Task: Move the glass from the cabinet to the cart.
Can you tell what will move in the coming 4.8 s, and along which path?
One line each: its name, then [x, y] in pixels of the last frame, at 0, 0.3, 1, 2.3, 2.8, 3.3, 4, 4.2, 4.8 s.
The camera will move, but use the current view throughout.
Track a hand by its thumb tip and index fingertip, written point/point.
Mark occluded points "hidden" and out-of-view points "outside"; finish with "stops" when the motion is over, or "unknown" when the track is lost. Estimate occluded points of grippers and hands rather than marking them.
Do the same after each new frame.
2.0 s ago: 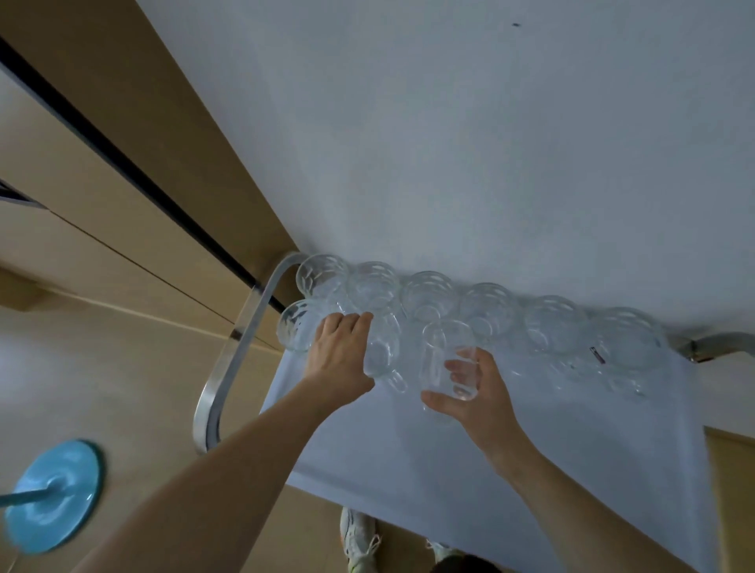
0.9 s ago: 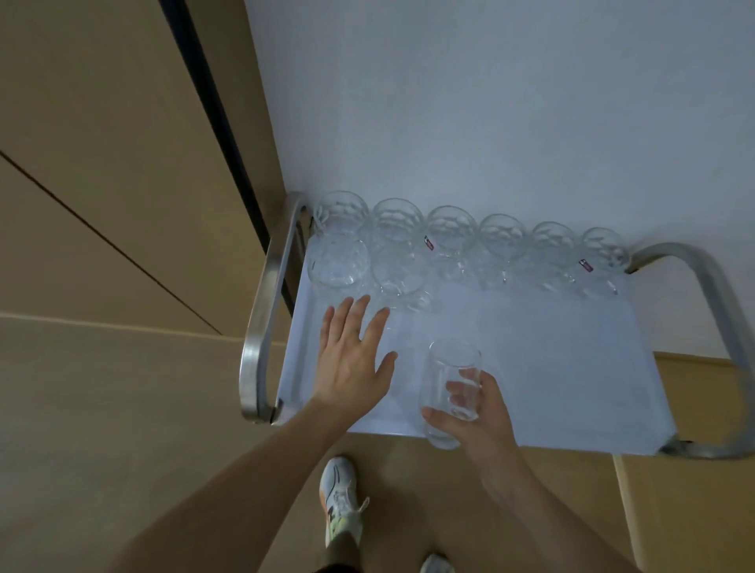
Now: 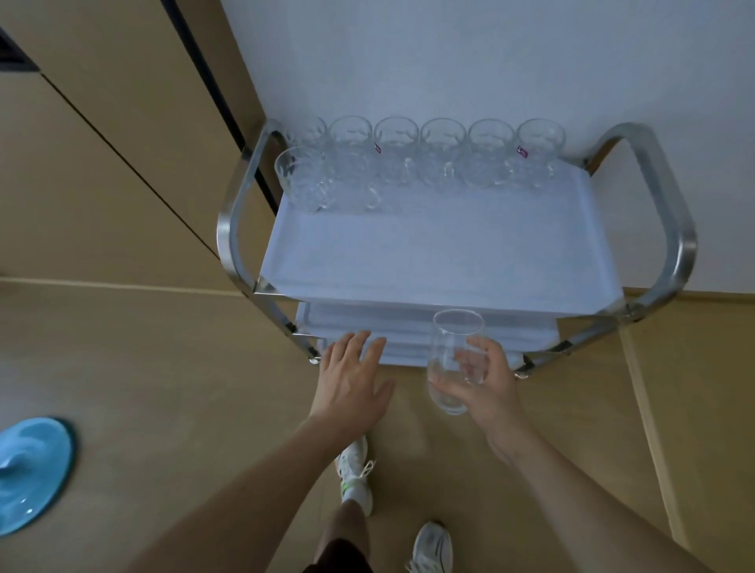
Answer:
tall clear glass tumbler: [454, 360] [444, 365] [410, 332] [501, 305] [516, 276] [519, 257] [516, 256] stops
left hand: [391, 377]/[380, 335] [396, 377]/[384, 342] [385, 331]/[376, 311] [472, 305]/[470, 290] [485, 305]/[481, 291] stops
right hand: [427, 380]/[461, 339] [420, 384]/[450, 350] [395, 336]/[419, 312] [484, 298]/[517, 280] [506, 262]/[533, 256] [510, 240]/[532, 238] [506, 241]/[550, 225] [508, 248]/[538, 237] [503, 300]/[525, 282]

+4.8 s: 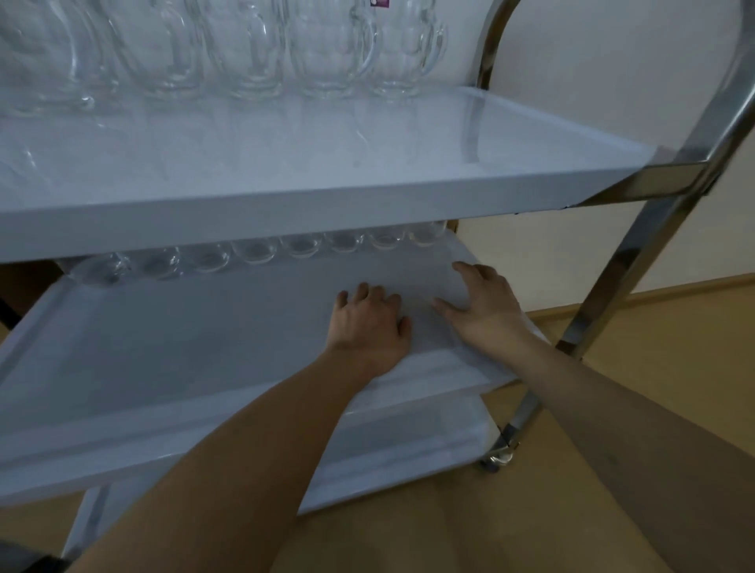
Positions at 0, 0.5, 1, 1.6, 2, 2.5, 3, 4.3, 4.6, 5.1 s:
left hand: [405, 316]/[391, 306] [404, 331]/[393, 316] [493, 353]/[456, 316] unknown
right hand: [433, 299]/[457, 264] [449, 345]/[467, 302] [549, 375]/[563, 307] unknown

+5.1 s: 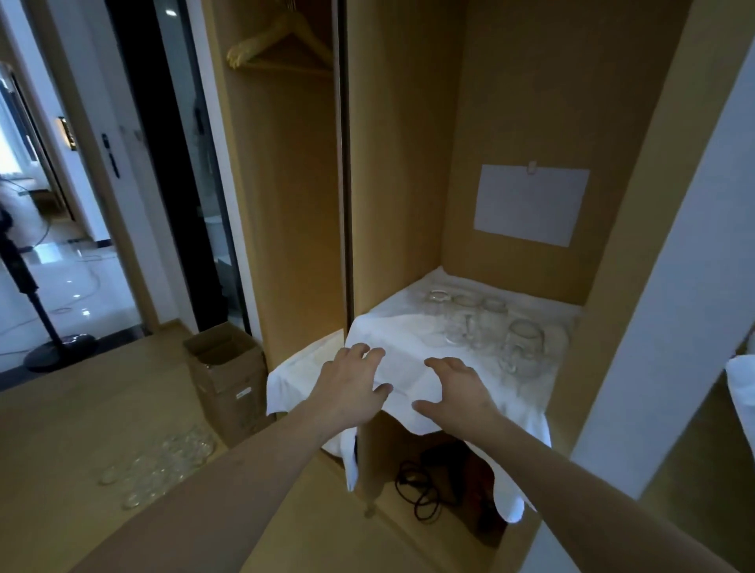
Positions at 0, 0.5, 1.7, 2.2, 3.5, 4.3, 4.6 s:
tall clear glass tumbler: [438, 311] [438, 311] [430, 295] [420, 290] [444, 221] [471, 250] [523, 277]
dimpled glass mug with handle: [464, 319] [464, 319] [462, 323] [475, 318] [505, 231] [519, 297] [584, 344]
left hand: [391, 381]/[383, 346] [418, 312]/[414, 290] [426, 310]/[435, 290] [412, 302]/[423, 281] [451, 217]/[450, 228] [472, 245]/[486, 261] [525, 274]/[543, 289]
right hand: [412, 399]/[427, 355] [431, 327]/[447, 301] [446, 309]/[452, 286] [450, 315]/[452, 303] [474, 211]/[497, 224] [484, 264]/[497, 272] [539, 302]/[555, 308]

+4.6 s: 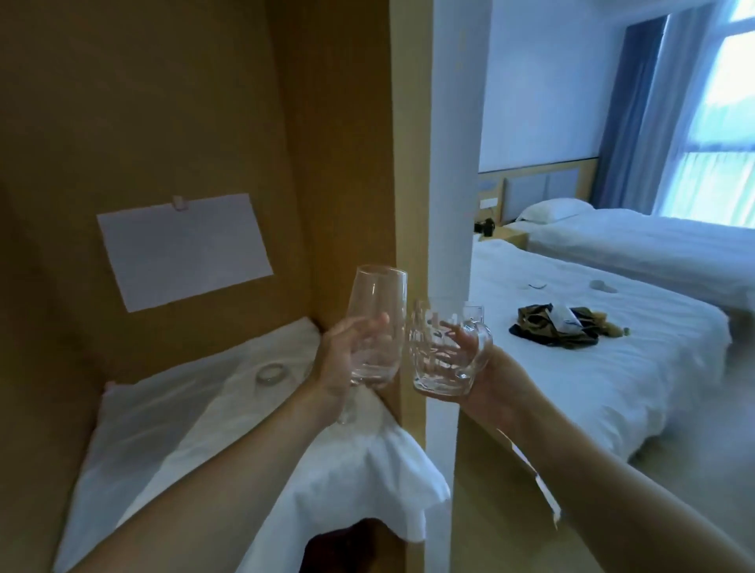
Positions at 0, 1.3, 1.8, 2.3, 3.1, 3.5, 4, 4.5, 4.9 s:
tall clear glass tumbler: [376, 325] outside outside outside outside outside outside outside outside
dimpled glass mug with handle: [447, 347] outside outside outside outside outside outside outside outside
left hand: [389, 321]/[387, 324] outside outside outside outside outside outside outside outside
right hand: [447, 340]/[417, 335] outside outside outside outside outside outside outside outside

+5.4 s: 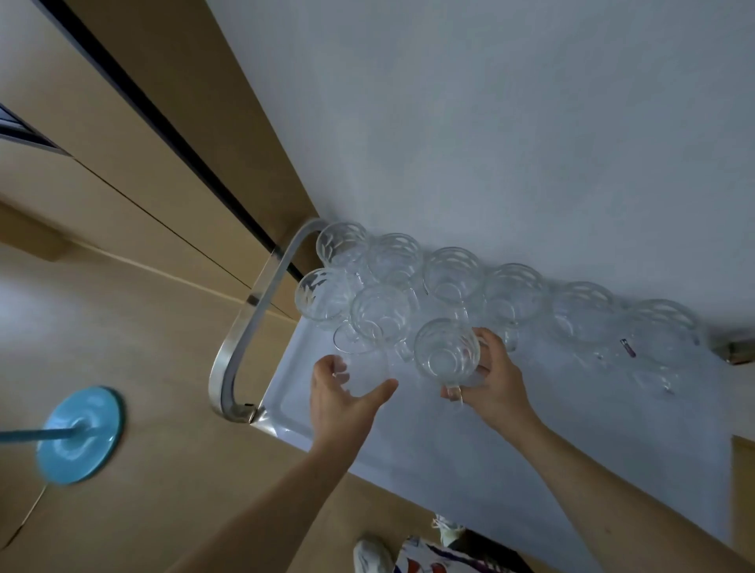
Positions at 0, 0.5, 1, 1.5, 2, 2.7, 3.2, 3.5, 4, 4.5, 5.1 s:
tall clear glass tumbler: [361, 360] [344, 368] [317, 375] [322, 437] outside outside [447, 513] [464, 492] [495, 504] [443, 478] [408, 438]
dimpled glass mug with handle: [447, 356] [450, 337] [445, 328] stops
left hand: [396, 380]/[345, 360] [378, 397]/[336, 361] [349, 407]/[319, 363] [355, 464]/[327, 407] outside/[336, 567] outside/[409, 538] [464, 518]/[441, 474] [482, 492]/[460, 449] [509, 503]/[492, 457] [453, 491]/[438, 427] [364, 400]/[355, 378]
right hand: [437, 398]/[462, 337] [458, 381]/[466, 339] [464, 398]/[493, 373] [414, 488]/[449, 444] outside outside/[495, 546] [478, 517]/[509, 490] [490, 494]/[517, 471] [506, 501]/[537, 485] [439, 468]/[468, 444] [399, 435]/[429, 410]

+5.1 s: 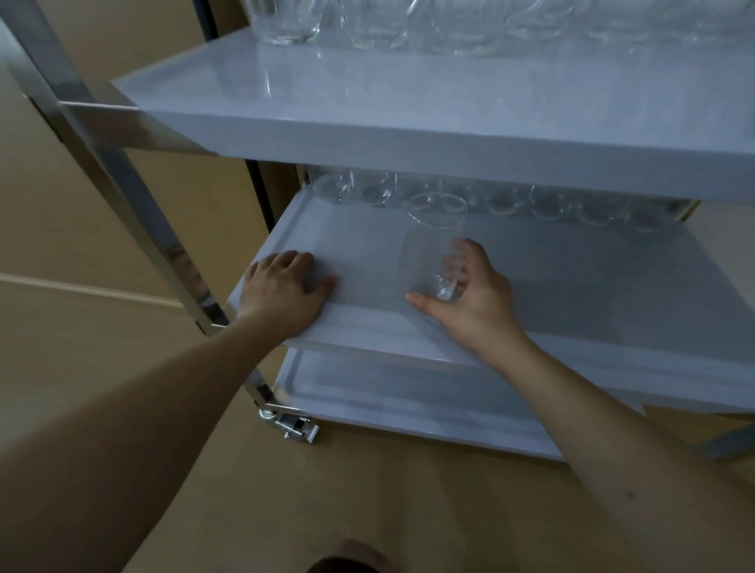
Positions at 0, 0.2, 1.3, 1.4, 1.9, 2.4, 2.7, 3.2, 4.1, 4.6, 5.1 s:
tall clear glass tumbler: [433, 248] [390, 235] [302, 181] [305, 184] [313, 196] hidden hidden hidden hidden hidden hidden
left hand: [332, 272]/[312, 257] [331, 274]/[311, 263] [327, 274]/[309, 269] [328, 274]/[309, 269] [331, 275]/[309, 264] [431, 329]/[406, 296] [502, 391]/[458, 329] unknown
right hand: [406, 298]/[450, 245] [370, 284]/[412, 232] [294, 214]/[329, 186] [303, 219]/[337, 191] [388, 275]/[411, 240] [459, 341]/[485, 300] [540, 398]/[563, 344] unknown

